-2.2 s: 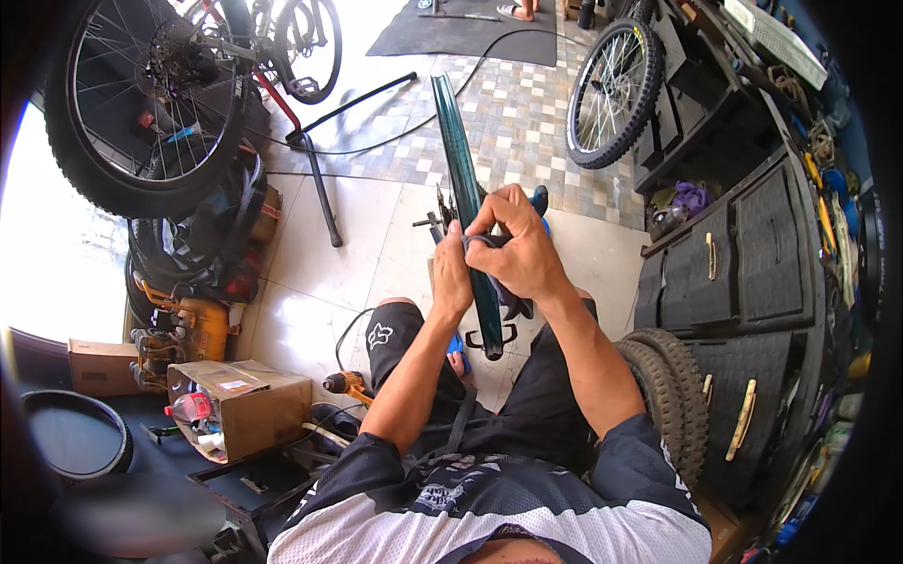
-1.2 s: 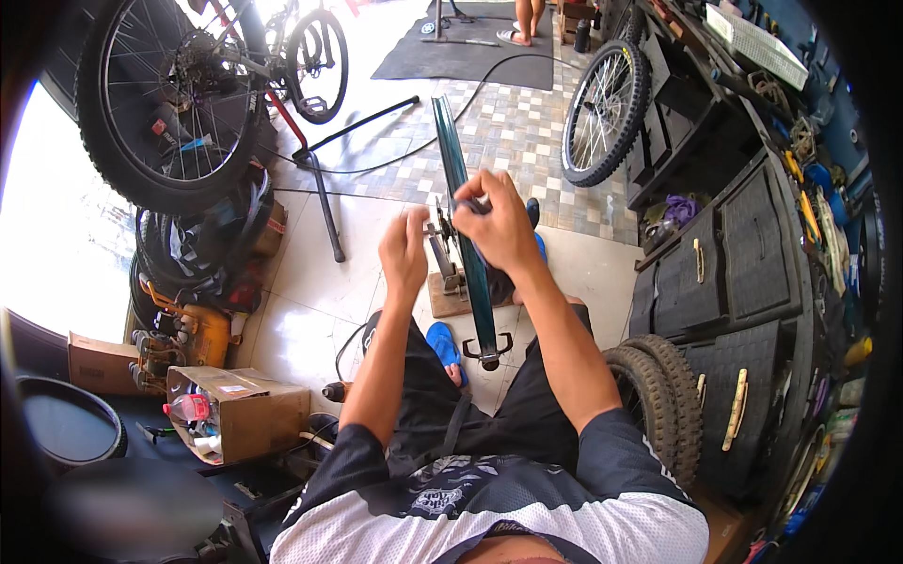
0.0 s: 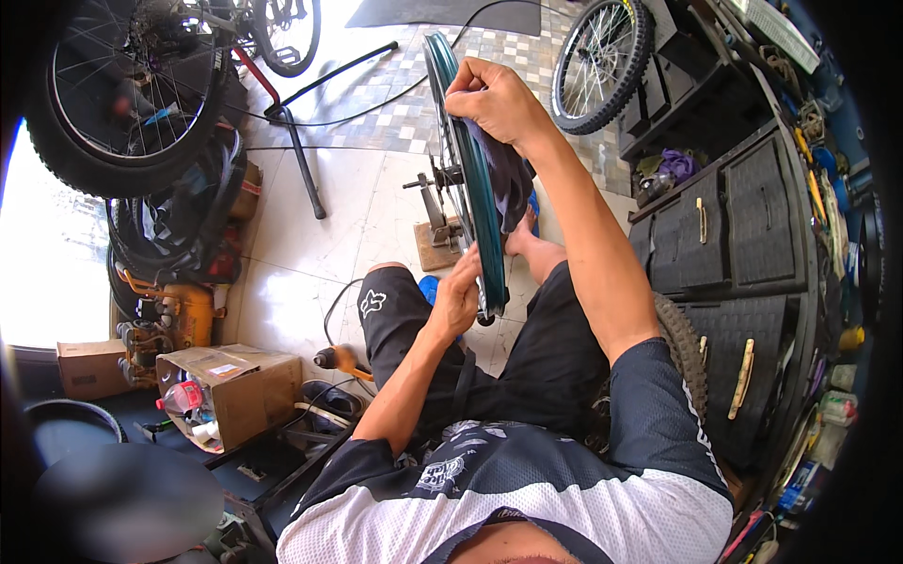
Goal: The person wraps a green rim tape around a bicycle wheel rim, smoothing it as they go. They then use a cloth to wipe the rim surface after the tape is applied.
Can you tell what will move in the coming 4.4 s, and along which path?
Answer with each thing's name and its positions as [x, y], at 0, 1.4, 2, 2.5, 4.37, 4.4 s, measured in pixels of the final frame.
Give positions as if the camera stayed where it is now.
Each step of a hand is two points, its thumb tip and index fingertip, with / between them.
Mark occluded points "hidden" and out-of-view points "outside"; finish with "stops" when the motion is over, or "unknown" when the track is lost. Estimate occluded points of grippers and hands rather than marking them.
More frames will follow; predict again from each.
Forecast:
gray-purple cloth: [509, 180] [513, 204] [506, 172] [502, 187] [460, 359] [460, 362]
left hand: [470, 275]/[494, 257] [450, 188]/[455, 179] [463, 262]/[476, 247] [491, 253]/[462, 193] [448, 332]/[447, 329] [452, 338]/[445, 332]
right hand: [444, 105]/[456, 102] [462, 144]/[473, 135] [440, 83]/[452, 80] [445, 85]/[459, 65] [487, 365]/[500, 341] [488, 366]/[503, 344]

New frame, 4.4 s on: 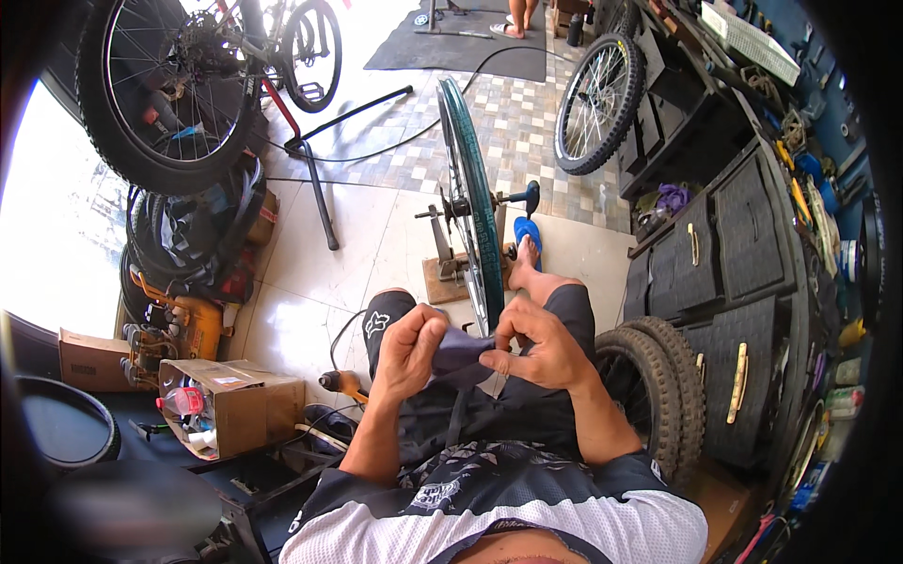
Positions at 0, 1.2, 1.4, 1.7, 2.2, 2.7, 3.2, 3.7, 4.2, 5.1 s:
bicycle wheel with green rim tape: [474, 209] [474, 209] [474, 209] [474, 209] [474, 209] [474, 195] [472, 193] [466, 186] [483, 223] [471, 201]
gray-purple cloth: [460, 355] [439, 343] [451, 357] [465, 376] [463, 345] [499, 312] [492, 307] [477, 245] [456, 189] [467, 221]
left hand: [454, 332]/[448, 329] [313, 274]/[391, 217] [321, 268]/[396, 216] [404, 324]/[429, 289] [460, 322]/[450, 312] [493, 291]/[472, 278] [494, 269]/[472, 265] [478, 162]/[457, 168] [461, 96]/[462, 98] [475, 149]/[463, 153]
right hand: [486, 359]/[501, 341] [427, 398]/[472, 389] [465, 372]/[504, 367] [464, 363]/[484, 353] [487, 341]/[496, 311] [504, 158]/[461, 166] [508, 172]/[469, 179] [500, 202]/[468, 211] [495, 266]/[479, 272] [447, 212]/[484, 162]

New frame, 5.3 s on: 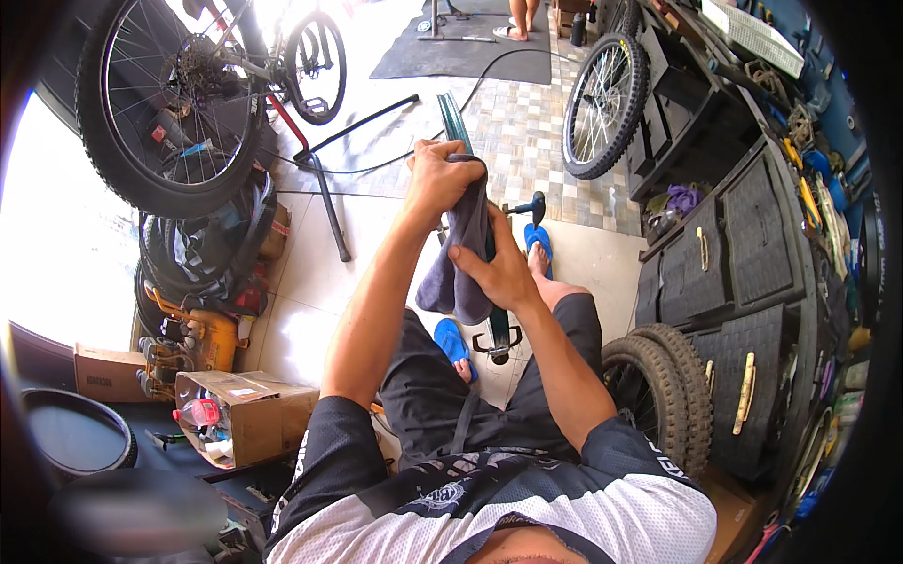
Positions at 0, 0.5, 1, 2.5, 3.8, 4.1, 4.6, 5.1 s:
gray-purple cloth: [460, 251] [456, 197] [454, 191] [448, 190] [449, 195] [449, 191] [463, 262] [454, 223]
left hand: [473, 168]/[461, 175] [464, 118]/[467, 118] [465, 105]/[466, 107] [461, 106]/[463, 110] [465, 115]/[465, 119] [465, 109]/[465, 111] [486, 189]/[465, 197] [472, 144]/[465, 154]
right hand: [450, 253]/[483, 205] [473, 331]/[489, 299] [490, 356]/[496, 326] [482, 343]/[504, 325] [480, 332]/[501, 310] [484, 348]/[503, 327] [458, 245]/[490, 206] [476, 308]/[502, 280]

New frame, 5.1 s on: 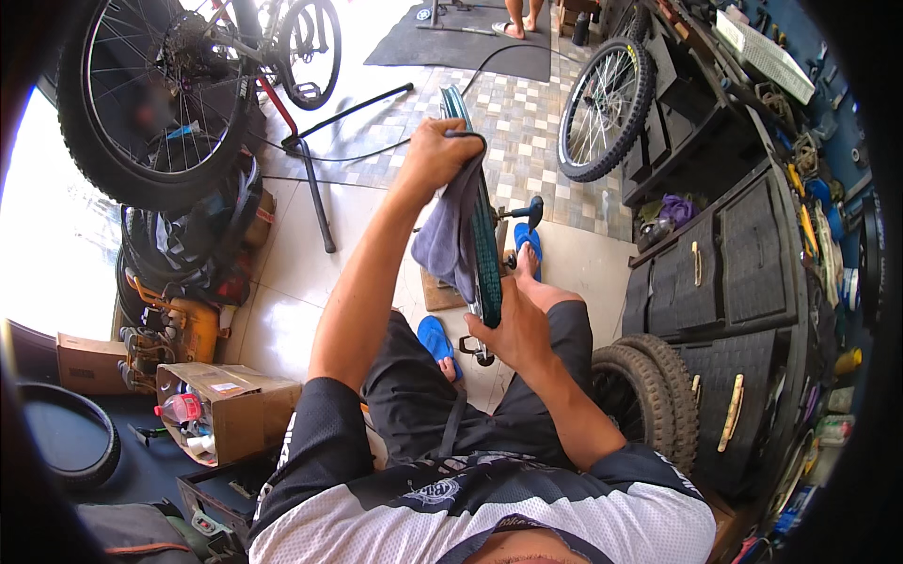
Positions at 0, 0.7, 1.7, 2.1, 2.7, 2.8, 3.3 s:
gray-purple cloth: [450, 228] [445, 194] [449, 194] [446, 197] [444, 189] [443, 188] [440, 181]
left hand: [475, 145]/[466, 155] [466, 110]/[461, 104] [471, 120]/[466, 116] [468, 110]/[468, 113] [458, 97]/[463, 102] [457, 95]/[461, 98] [453, 88]/[456, 95]
right hand: [468, 316]/[496, 288] [472, 351]/[493, 329] [464, 276]/[489, 252] [466, 277]/[487, 257] [466, 279]/[485, 260] stops

